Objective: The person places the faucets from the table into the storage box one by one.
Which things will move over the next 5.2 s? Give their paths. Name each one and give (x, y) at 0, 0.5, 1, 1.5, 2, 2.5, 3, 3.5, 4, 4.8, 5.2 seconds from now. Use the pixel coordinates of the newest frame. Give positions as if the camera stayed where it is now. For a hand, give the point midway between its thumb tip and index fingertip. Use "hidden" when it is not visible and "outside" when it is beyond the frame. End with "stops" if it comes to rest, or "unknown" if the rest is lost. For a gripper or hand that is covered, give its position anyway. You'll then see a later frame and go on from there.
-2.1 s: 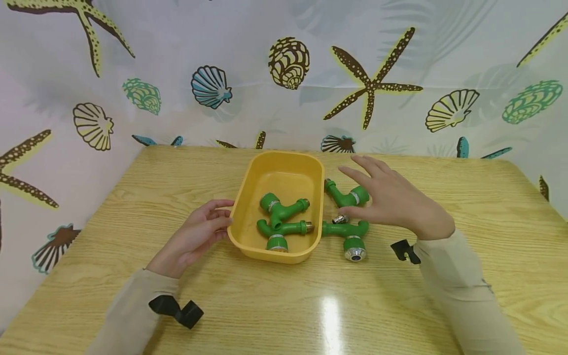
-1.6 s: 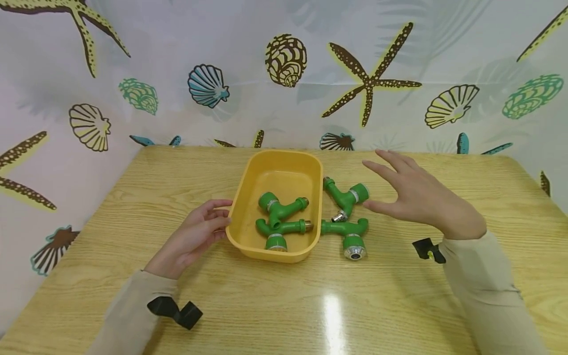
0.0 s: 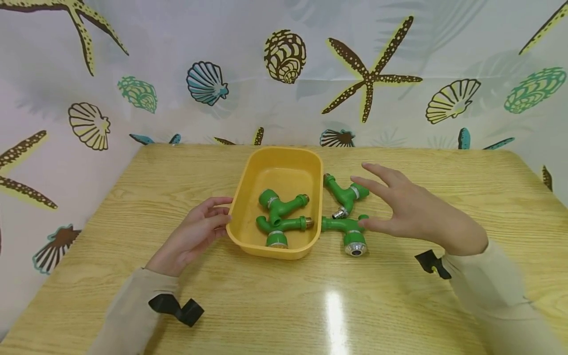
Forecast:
green faucet with brass thread: (351, 230) (351, 230) (351, 231) (350, 232) (349, 235) (356, 246) (358, 249) (358, 249) (359, 248) (372, 232) (378, 228)
right hand: (355, 200) (343, 216) (338, 231) (337, 237) (337, 239) (343, 250) (346, 253) (346, 252) (346, 251) (359, 237) (363, 233)

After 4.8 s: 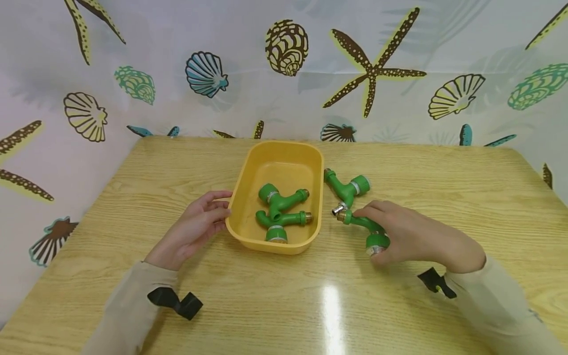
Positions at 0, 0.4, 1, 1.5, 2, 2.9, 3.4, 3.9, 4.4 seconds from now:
green faucet with brass thread: (373, 229) (379, 225) (388, 215) (395, 211) (399, 205) (404, 201) (409, 197) (405, 194) (400, 191)
right hand: (359, 233) (363, 230) (373, 220) (380, 215) (384, 211) (390, 207) (396, 204) (392, 201) (386, 197)

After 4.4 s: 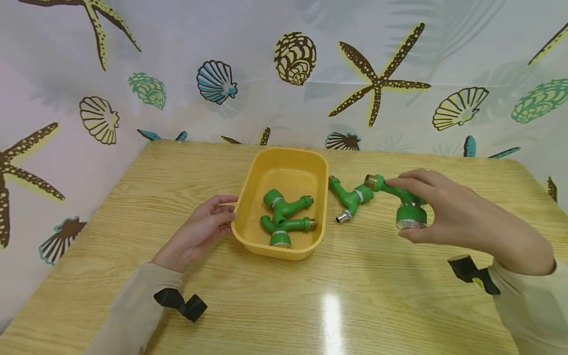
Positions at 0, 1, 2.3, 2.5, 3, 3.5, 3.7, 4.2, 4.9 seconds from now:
green faucet with brass thread: (404, 199) (392, 196) (369, 197) (367, 197) (353, 197) (347, 198) (344, 199) (335, 199) (321, 199)
right hand: (390, 205) (378, 204) (357, 202) (354, 202) (342, 203) (334, 203) (331, 204) (322, 205) (310, 206)

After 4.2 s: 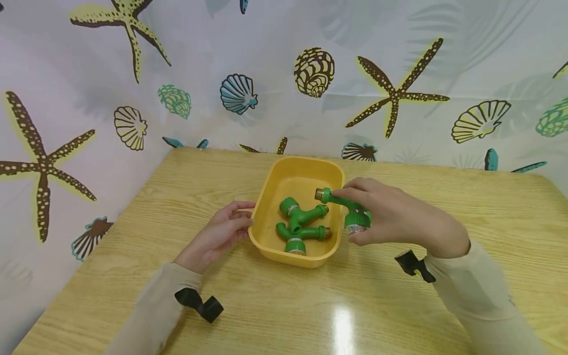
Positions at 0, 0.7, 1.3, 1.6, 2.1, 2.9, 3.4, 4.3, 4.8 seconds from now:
green faucet with brass thread: (351, 207) (338, 207) (335, 209) (334, 210) (333, 209) (338, 206) (338, 206) (331, 209) (322, 213)
right hand: (339, 212) (326, 213) (323, 215) (322, 216) (322, 214) (327, 210) (329, 211) (323, 213) (315, 216)

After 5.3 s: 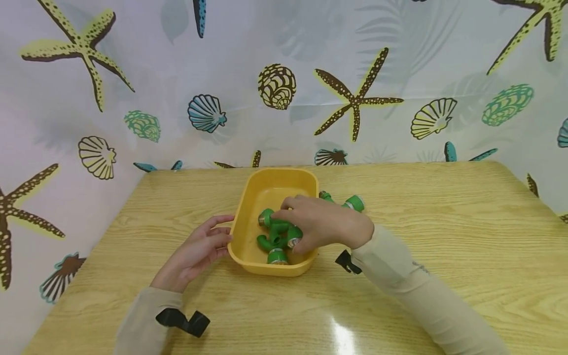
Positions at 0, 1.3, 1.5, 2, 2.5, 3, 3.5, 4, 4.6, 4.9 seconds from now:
right hand: (284, 229) (280, 239) (280, 238) (279, 237) (276, 230) (282, 223) (292, 212) (307, 205) (325, 199) (332, 196)

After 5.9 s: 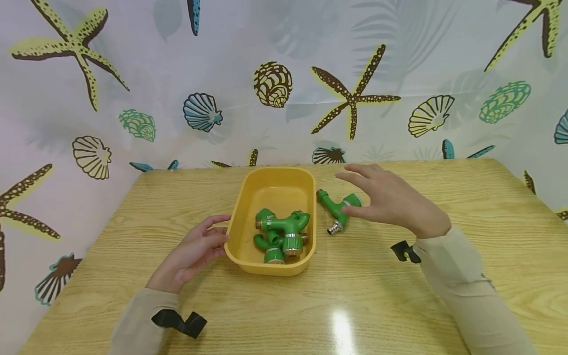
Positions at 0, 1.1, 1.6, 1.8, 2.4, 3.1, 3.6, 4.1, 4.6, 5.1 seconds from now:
right hand: (339, 192) (326, 201) (326, 202) (327, 202) (327, 206) (327, 209) (328, 211) (335, 211) stops

